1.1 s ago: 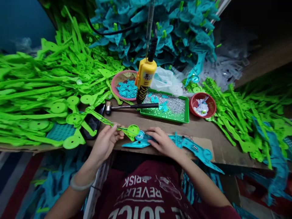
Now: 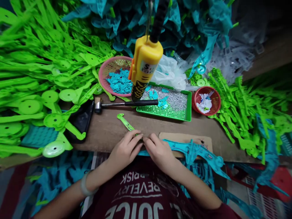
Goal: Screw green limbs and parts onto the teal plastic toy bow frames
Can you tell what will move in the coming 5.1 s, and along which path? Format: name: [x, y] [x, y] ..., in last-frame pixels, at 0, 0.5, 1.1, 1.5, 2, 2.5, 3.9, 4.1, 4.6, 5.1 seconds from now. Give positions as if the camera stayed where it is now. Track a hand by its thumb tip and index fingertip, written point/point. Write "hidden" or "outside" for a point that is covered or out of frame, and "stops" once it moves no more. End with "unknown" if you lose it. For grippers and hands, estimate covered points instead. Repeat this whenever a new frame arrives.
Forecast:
teal toy bow frame: [188, 150] [187, 138] [186, 138] [187, 137] [188, 138] [188, 140] [189, 139] [190, 139] [187, 142] [187, 142]
left hand: [139, 143]/[142, 136] [136, 134]/[141, 131] [137, 138]/[141, 135] [134, 143]/[142, 137] [146, 139]/[147, 140] [147, 139]/[148, 139] [152, 146]/[148, 143] [157, 148]/[149, 144] [150, 142]/[151, 142] [151, 145]/[154, 143]
right hand: [147, 144]/[144, 142] [150, 136]/[143, 135] [151, 140]/[144, 140] [153, 143]/[149, 138] [157, 142]/[152, 143] [158, 141]/[152, 142] [162, 142]/[158, 140] stops

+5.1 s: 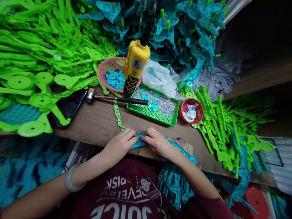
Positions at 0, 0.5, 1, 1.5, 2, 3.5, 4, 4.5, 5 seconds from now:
left hand: [134, 141]/[138, 141] [134, 140]/[134, 140] [135, 139]/[134, 142] [132, 142]/[138, 138] [134, 141]/[139, 140] [142, 147]/[146, 145] [141, 146]/[147, 142] [139, 147]/[149, 144] [142, 149]/[149, 144]
right hand: [145, 139]/[141, 140] [146, 139]/[142, 140] [148, 141]/[143, 142] [148, 141]/[143, 141] [146, 140]/[144, 140] [152, 139]/[152, 142] [155, 140]/[154, 143] [176, 139]/[172, 137] [200, 77]/[200, 81]

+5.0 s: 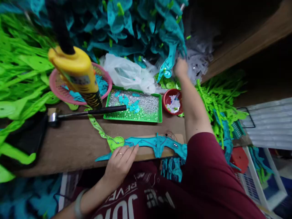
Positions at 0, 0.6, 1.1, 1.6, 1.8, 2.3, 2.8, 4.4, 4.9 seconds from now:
translucent plastic blade: hidden [140, 167] [70, 161] [131, 154] [133, 152] [135, 150] [86, 140] [96, 145] [96, 145]
left hand: [131, 157]/[137, 149] [131, 160]/[130, 149] [86, 163]/[90, 150] [122, 165]/[126, 159] [123, 165]/[123, 164] [124, 162]/[128, 157] [98, 141]/[98, 141] outside outside
right hand: [175, 65]/[176, 68] [155, 147]/[158, 159] [130, 146]/[131, 146] [131, 150]/[129, 144] [131, 150]/[130, 143] [131, 148]/[131, 142] [122, 156]/[118, 144] unknown

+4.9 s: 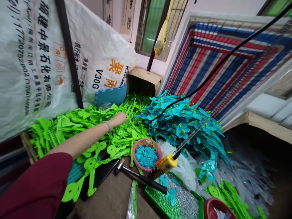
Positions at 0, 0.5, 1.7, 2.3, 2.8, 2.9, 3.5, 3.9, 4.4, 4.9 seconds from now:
green limb cover half: hidden [115, 181] outside outside outside outside outside outside [112, 213] [110, 213]
black-handled hammer: [140, 177] [140, 177] [127, 186] outside outside outside outside stops
yellow electric screwdriver: [163, 166] [163, 166] [163, 166] [152, 168] [156, 160] stops
left hand: [131, 116]/[129, 114] [102, 216]/outside [110, 178]/[119, 177] unknown

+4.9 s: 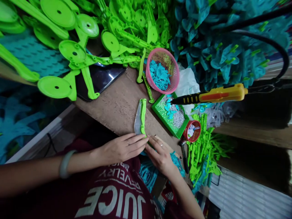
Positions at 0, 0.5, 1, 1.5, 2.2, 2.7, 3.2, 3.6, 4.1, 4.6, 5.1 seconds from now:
green limb cover half: [143, 125] [143, 128] [143, 123] [152, 129] [163, 135] [160, 130] [158, 128] [158, 126] [156, 126] [161, 128] [162, 132]
yellow electric screwdriver: [214, 96] [214, 96] [214, 96] [214, 96] [227, 117] [210, 117] [206, 116] [211, 106] [192, 99] [208, 118] [205, 118]
left hand: [135, 150]/[144, 145] [139, 149]/[147, 141] [139, 148]/[148, 141] [137, 152]/[144, 143] [142, 153]/[149, 145] [146, 156]/[152, 147] [146, 155]/[152, 146] [146, 152]/[153, 147] [146, 152]/[153, 146] [145, 153]/[153, 148] [145, 153]/[152, 148]
right hand: [147, 152]/[143, 143] [147, 97]/[150, 108] [168, 79]/[158, 102] [203, 167]/[179, 171] [197, 116]/[204, 108] [185, 111]/[191, 108] [183, 108]/[187, 108] [177, 101]/[172, 102] [160, 103]/[165, 94] [183, 112]/[190, 109] [182, 111]/[189, 110]

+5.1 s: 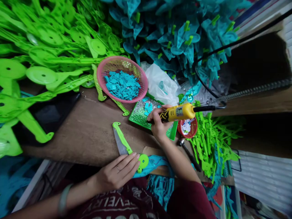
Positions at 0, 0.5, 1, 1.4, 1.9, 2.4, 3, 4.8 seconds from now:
teal toy bow frame: [162, 162] [162, 162] [162, 162] [162, 162] [162, 162] [162, 162] [162, 162] [141, 170]
green limb cover half: [128, 148] [129, 148] [124, 139] [129, 149] [128, 149] [126, 146] [111, 134] hidden
yellow electric screwdriver: [177, 113] [174, 163] [178, 129] [179, 116] [183, 119] [174, 206] [193, 122] [173, 106]
left hand: [131, 172]/[140, 162] [131, 173]/[137, 164] [129, 173]/[133, 170] [131, 173]/[140, 163] [132, 170]/[140, 161] [129, 168]/[138, 159] [122, 168]/[129, 147] [207, 170]/[206, 166]
right hand: [154, 111]/[163, 107] [143, 151]/[154, 135] unknown

